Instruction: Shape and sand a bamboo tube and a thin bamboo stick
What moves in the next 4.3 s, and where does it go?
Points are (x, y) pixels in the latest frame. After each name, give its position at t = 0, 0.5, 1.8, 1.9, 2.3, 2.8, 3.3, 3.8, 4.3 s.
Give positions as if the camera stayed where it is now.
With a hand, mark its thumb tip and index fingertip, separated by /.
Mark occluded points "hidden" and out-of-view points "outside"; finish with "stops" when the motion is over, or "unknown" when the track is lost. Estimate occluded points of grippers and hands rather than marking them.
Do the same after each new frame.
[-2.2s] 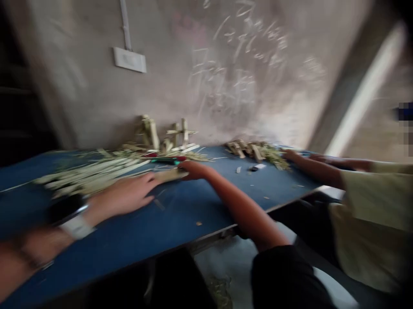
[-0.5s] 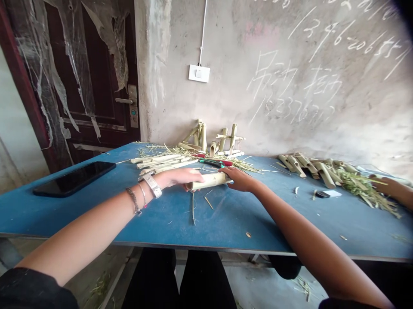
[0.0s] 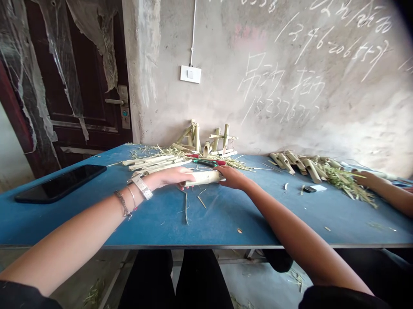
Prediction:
left hand: (198, 180)/(200, 180) (198, 177)/(197, 180) (199, 173)/(198, 176) (199, 173)/(198, 176) (198, 183)/(198, 179) (196, 189)/(196, 180) (193, 189)/(192, 180) (163, 166)/(164, 148) (162, 111)/(161, 107)
right hand: (218, 183)/(210, 171) (214, 182)/(206, 171) (214, 182)/(207, 172) (211, 183)/(203, 171) (210, 187)/(202, 176) stops

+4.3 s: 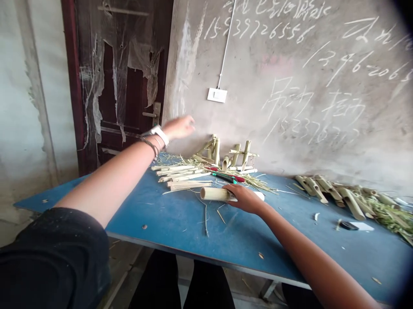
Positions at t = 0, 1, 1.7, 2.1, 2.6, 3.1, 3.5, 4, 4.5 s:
thick bamboo tube: (230, 196) (236, 184) (241, 185) (242, 185) (236, 186) stops
left hand: (194, 128)/(192, 125) (226, 199)/(221, 197) unknown
right hand: (228, 203)/(222, 191) (235, 183)/(230, 179) (228, 188)/(223, 183) (230, 187)/(225, 182) (232, 187)/(228, 182) (240, 184)/(237, 178) (238, 186)/(235, 180) (242, 187)/(238, 179) (245, 184)/(242, 178)

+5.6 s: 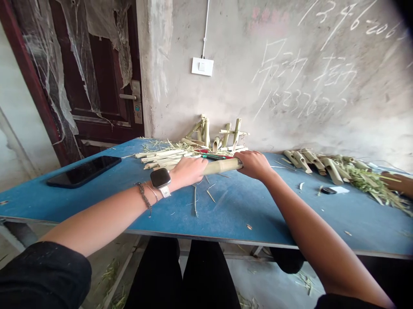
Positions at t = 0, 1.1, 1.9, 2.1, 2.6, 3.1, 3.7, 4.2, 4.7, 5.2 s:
thick bamboo tube: (223, 166) (229, 164) (224, 161) (221, 163) (223, 167) (222, 168) (218, 169) (223, 166) (228, 159) (225, 160)
small dark sandpaper piece: hidden hidden (239, 163) (238, 163) (230, 168) (231, 168) (218, 173) hidden hidden hidden
left hand: (204, 177)/(205, 170) (217, 181)/(213, 182) (203, 160)/(205, 160) (199, 159)/(203, 158) (197, 171)/(198, 169) unknown
right hand: (241, 164)/(238, 160) (226, 162)/(223, 159) (231, 166)/(229, 158) (234, 164)/(232, 157) (229, 166)/(226, 162) (229, 167)/(226, 162) (217, 172)/(212, 164) (217, 170)/(212, 163) (219, 165)/(208, 156) (221, 164)/(207, 155)

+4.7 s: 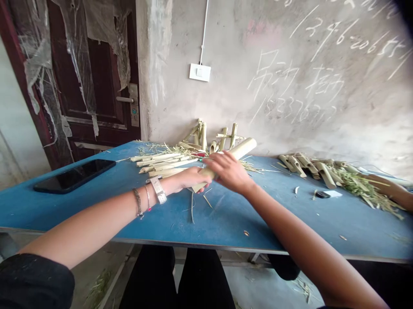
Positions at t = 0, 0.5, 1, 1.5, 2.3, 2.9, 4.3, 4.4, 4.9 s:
thick bamboo tube: (224, 163) (222, 165) (221, 166) (216, 167) (217, 167) (219, 171) (215, 178) (212, 178) (212, 177)
small dark sandpaper piece: hidden hidden hidden hidden hidden hidden (225, 177) (215, 180) (222, 178)
left hand: (212, 182)/(207, 186) (213, 185)/(213, 181) (211, 186)/(210, 180) (198, 177)/(202, 170) (201, 175)/(198, 167) (206, 183)/(200, 176) (205, 185)/(201, 175) (205, 186)/(201, 175) (202, 184)/(200, 172)
right hand: (215, 170)/(205, 161) (217, 168)/(203, 159) (223, 165)/(211, 156) (224, 169)/(217, 158) (217, 171)/(212, 162) (214, 174)/(208, 168) (223, 183)/(210, 167) (216, 188)/(201, 170) (221, 188)/(208, 168)

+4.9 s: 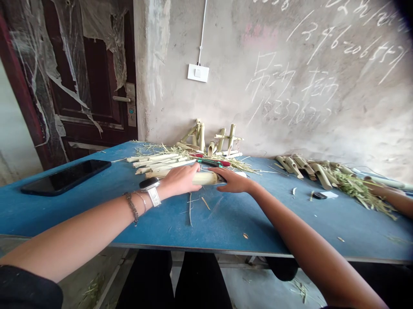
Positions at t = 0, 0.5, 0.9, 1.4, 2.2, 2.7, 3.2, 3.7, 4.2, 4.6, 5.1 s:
small dark sandpaper piece: (221, 179) (220, 178) (230, 177) (230, 177) (216, 177) (220, 177) (220, 177) (219, 179) (219, 179) (214, 182) hidden
left hand: (200, 185)/(198, 173) (194, 182)/(201, 169) (194, 183)/(204, 166) (202, 184)/(204, 164) (206, 181)/(202, 169) stops
right hand: (219, 189)/(206, 169) (218, 190)/(208, 168) (233, 185)/(219, 170) (231, 184)/(219, 168) (219, 181)/(205, 168) (219, 182)/(207, 171) (219, 183)/(208, 171) (221, 185)/(208, 171) (222, 184)/(206, 171) (216, 185)/(196, 173) (218, 182)/(203, 175)

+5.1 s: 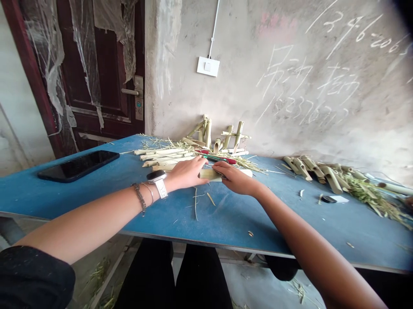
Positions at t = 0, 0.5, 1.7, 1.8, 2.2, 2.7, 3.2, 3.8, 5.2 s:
thick bamboo tube: (217, 173) (216, 174) (220, 174) (219, 173) (220, 176) (222, 178) stops
small dark sandpaper piece: hidden hidden (232, 174) (231, 174) (229, 175) (229, 179) stops
left hand: (209, 182)/(207, 165) (209, 182)/(207, 166) (210, 177)/(206, 167) (209, 180)/(206, 166) (205, 186)/(207, 172) (206, 189)/(206, 180) (205, 189)/(203, 180) (191, 174)/(187, 168) (178, 147)/(175, 148)
right hand: (224, 178)/(209, 171) (223, 180)/(206, 170) (234, 178)/(223, 165) (234, 179)/(223, 165) (233, 181)/(220, 168) (235, 184)/(219, 174) stops

